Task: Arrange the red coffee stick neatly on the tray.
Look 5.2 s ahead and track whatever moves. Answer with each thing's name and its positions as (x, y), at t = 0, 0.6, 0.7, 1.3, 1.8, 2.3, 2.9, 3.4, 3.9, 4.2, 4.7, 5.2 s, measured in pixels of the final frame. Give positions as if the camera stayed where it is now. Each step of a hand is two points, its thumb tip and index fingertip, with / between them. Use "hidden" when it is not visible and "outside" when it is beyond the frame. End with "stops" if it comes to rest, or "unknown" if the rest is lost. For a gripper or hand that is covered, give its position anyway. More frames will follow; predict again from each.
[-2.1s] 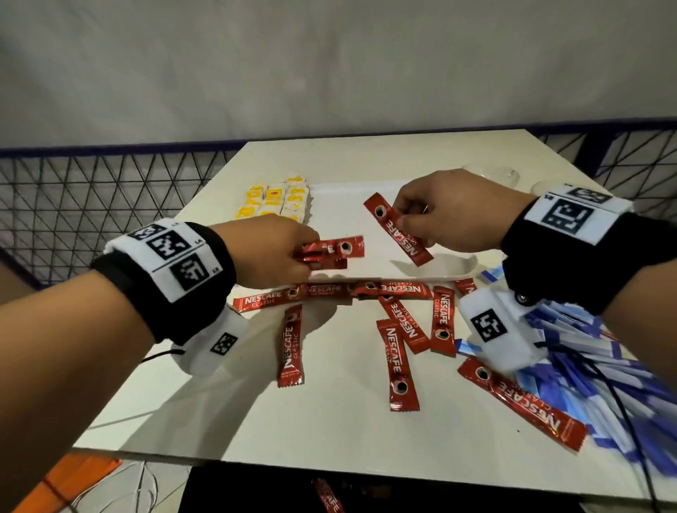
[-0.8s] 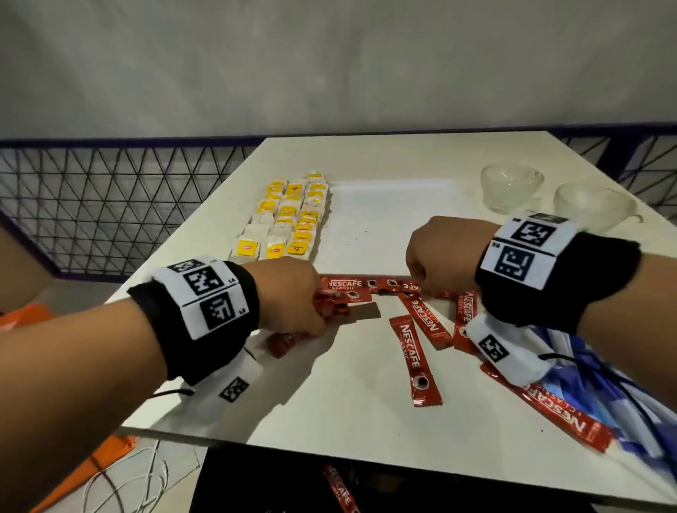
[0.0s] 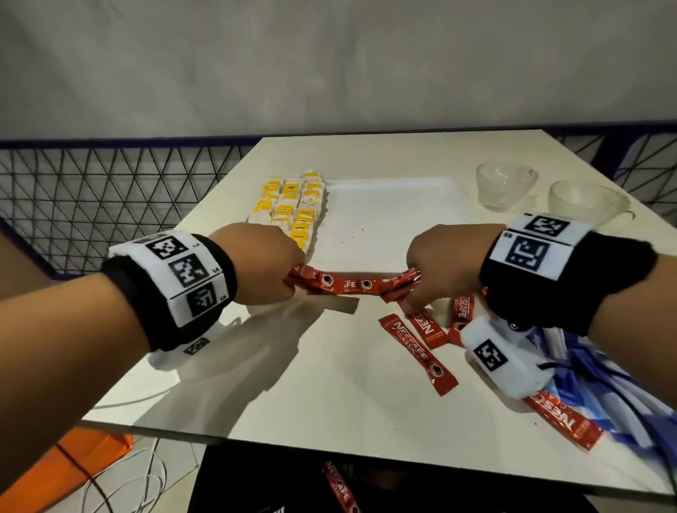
bunch of red coffee sticks: (307, 279) (423, 370) (415, 367) (320, 172) (312, 168) (304, 174) (286, 170) (300, 174) (291, 162) (248, 152) (253, 156) (259, 160)
red Nescafe stick: (419, 354) (440, 388) (433, 385) hidden hidden hidden hidden hidden hidden hidden hidden hidden
red Nescafe stick: (400, 283) (413, 282) (408, 281) (343, 136) hidden hidden hidden hidden hidden hidden hidden hidden
red Nescafe stick: (425, 325) (445, 312) (440, 309) (347, 114) (354, 119) (336, 131) (323, 146) (357, 128) (337, 156) (355, 159) (349, 181) (342, 183)
left hand: (296, 284)/(285, 280) (419, 367)/(423, 354) (409, 362)/(418, 354) (336, 138)/(362, 145) (336, 160)/(348, 150) (327, 161)/(328, 156) (311, 151)/(306, 147) (324, 146)/(321, 153) (314, 149)/(304, 151) (273, 134)/(263, 139) (275, 139)/(269, 144) (279, 140)/(277, 149)
right hand: (398, 309)/(434, 291) (410, 313)/(433, 300) (407, 309)/(430, 299) (336, 147)/(347, 161) (363, 122)/(358, 144) (353, 129)/(336, 142) (330, 158)/(331, 150) (359, 136)/(363, 127) (336, 162)/(338, 164) (350, 154)/(347, 157) (349, 177)/(345, 177) (342, 179)/(341, 178)

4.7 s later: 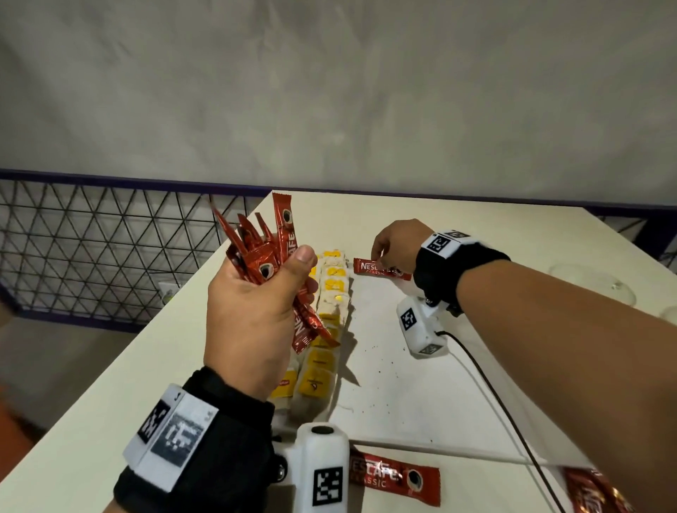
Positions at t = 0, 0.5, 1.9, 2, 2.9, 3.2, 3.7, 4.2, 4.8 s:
bunch of red coffee sticks: (273, 270) (281, 273) (309, 298) (307, 297) (295, 294) (298, 295) (286, 293) (263, 289) (277, 270)
red Nescafe stick: (382, 270) (372, 269) hidden hidden (366, 264) stops
red Nescafe stick: hidden hidden (363, 291) (364, 289) (377, 276) stops
red Nescafe stick: hidden hidden hidden hidden hidden hidden hidden (324, 295) (353, 244)
left hand: (310, 250)/(296, 249) (315, 252)/(305, 253) (356, 285)/(339, 268) (350, 276)/(336, 264) (330, 266)/(321, 262) (332, 271)/(325, 264) (298, 251)/(307, 263) (253, 248)/(273, 258) (324, 265)/(299, 257)
right hand: (380, 262)/(375, 261) (370, 261)/(368, 259) (352, 279)/(337, 276) (355, 279)/(342, 280) (374, 267)/(372, 267) (375, 262)/(373, 264) (326, 247)/(345, 253) (318, 297)/(316, 293) (349, 262)/(352, 247)

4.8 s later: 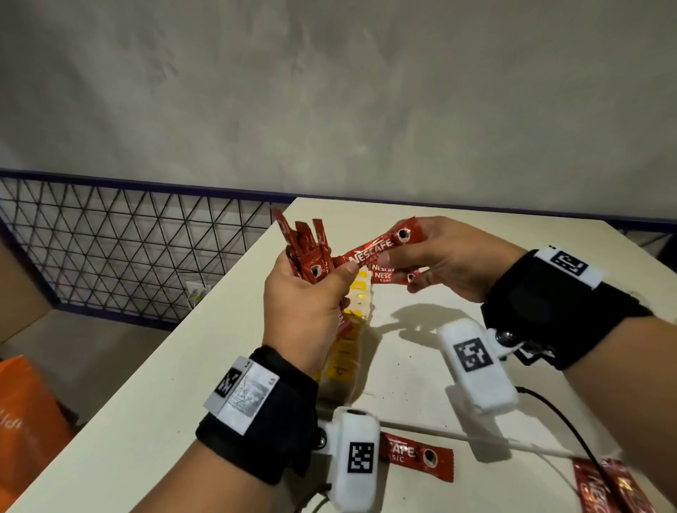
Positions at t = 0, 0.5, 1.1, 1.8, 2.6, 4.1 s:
red Nescafe stick: (379, 245) (386, 279) (387, 272) (417, 265) (398, 281) (395, 281)
left hand: (353, 263)/(332, 256) (359, 256)/(341, 240) (364, 257)/(343, 238) (343, 249)/(323, 241) (347, 251)/(329, 245) (356, 263)/(341, 253)
right hand: (375, 262)/(378, 249) (367, 282)/(367, 283) (362, 273)/(365, 274) (404, 257)/(401, 259) (385, 275)/(386, 272) (398, 250)/(400, 242)

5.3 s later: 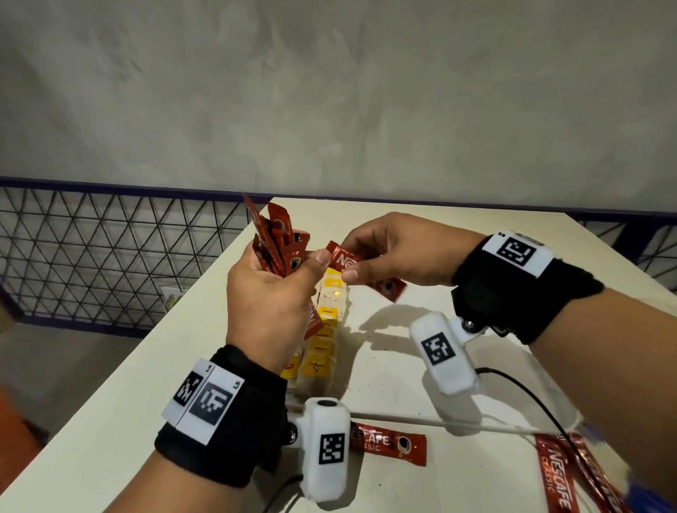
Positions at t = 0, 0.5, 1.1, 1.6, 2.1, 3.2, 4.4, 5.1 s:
bunch of red coffee sticks: (286, 262) (281, 261) (282, 262) (288, 268) (322, 287) (303, 282) (305, 275) (296, 273)
red Nescafe stick: (366, 271) (386, 279) (371, 280) stops
red Nescafe stick: hidden hidden hidden hidden (336, 268) (345, 268) (360, 270) (377, 286)
left hand: (325, 248)/(305, 239) (315, 245)/(299, 245) (315, 247)/(299, 250) (319, 251)/(309, 253) (361, 283)/(358, 274) (330, 274)/(328, 275) (329, 263)/(331, 270) (320, 259)/(321, 259)
right hand: (338, 273)/(341, 274) (377, 277)/(377, 274) (365, 279)/(365, 273) (361, 269)/(368, 263) (338, 255)/(342, 259) (357, 255)/(354, 232) (351, 269)/(348, 269) (368, 286)/(365, 276)

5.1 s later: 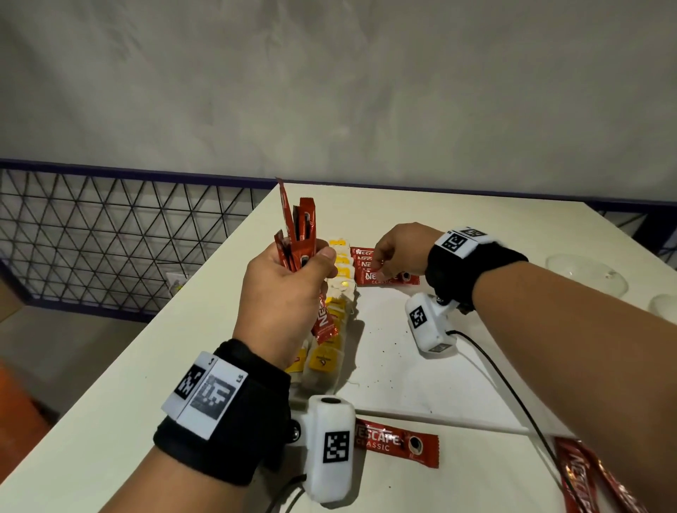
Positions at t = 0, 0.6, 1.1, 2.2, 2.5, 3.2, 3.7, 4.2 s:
bunch of red coffee sticks: (304, 262) (306, 264) (319, 274) (314, 266) (295, 259) (299, 254) stops
red Nescafe stick: hidden hidden hidden (384, 249) (359, 253) (365, 244) (370, 251) (359, 251)
left hand: (329, 248)/(331, 248) (329, 246)/(331, 248) (342, 252)/(350, 259) (346, 248)/(342, 246) (322, 229)/(320, 238) (334, 244)/(318, 242) (340, 242)/(321, 233) (338, 242)/(321, 234)
right hand: (377, 276)/(374, 266) (372, 276)/(375, 265) (373, 234)/(383, 235) (376, 265)/(370, 260) (375, 246)/(363, 238) (365, 237)/(361, 238) (353, 263)/(350, 258) (341, 262)/(345, 259)

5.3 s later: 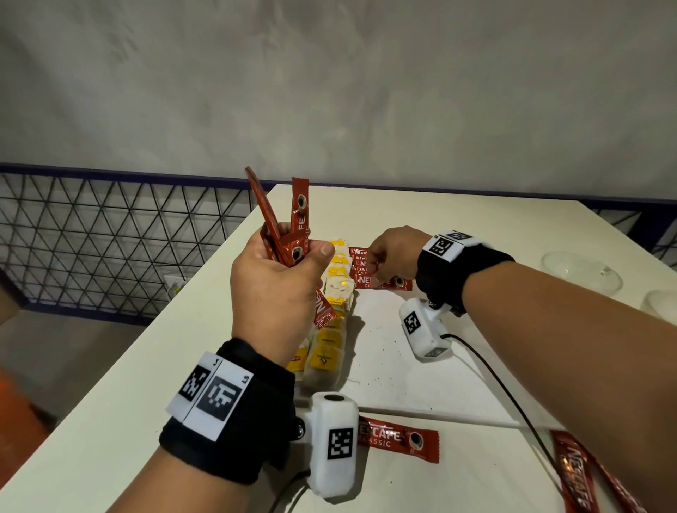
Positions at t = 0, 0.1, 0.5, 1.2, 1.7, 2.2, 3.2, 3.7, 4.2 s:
bunch of red coffee sticks: (293, 251) (294, 251) (296, 251) (316, 270) (307, 266) (318, 271) (306, 261) (305, 261) (312, 264)
red Nescafe stick: hidden hidden hidden (372, 242) (372, 268) (388, 278) (399, 279) (384, 286) (385, 287)
left hand: (326, 239)/(307, 234) (326, 237)/(307, 234) (330, 238)/(312, 236) (357, 264)/(350, 259) (340, 257)/(336, 253) (354, 270)/(348, 263) (340, 250)/(330, 242) (338, 249)/(329, 242) (345, 250)/(339, 248)
right hand: (371, 282)/(371, 270) (372, 280)/(371, 268) (370, 279)/(370, 265) (385, 227)/(395, 224) (367, 267)/(365, 267) (357, 274)/(358, 273) (387, 268)/(382, 267) (370, 279)/(370, 274) (367, 263)/(375, 263)

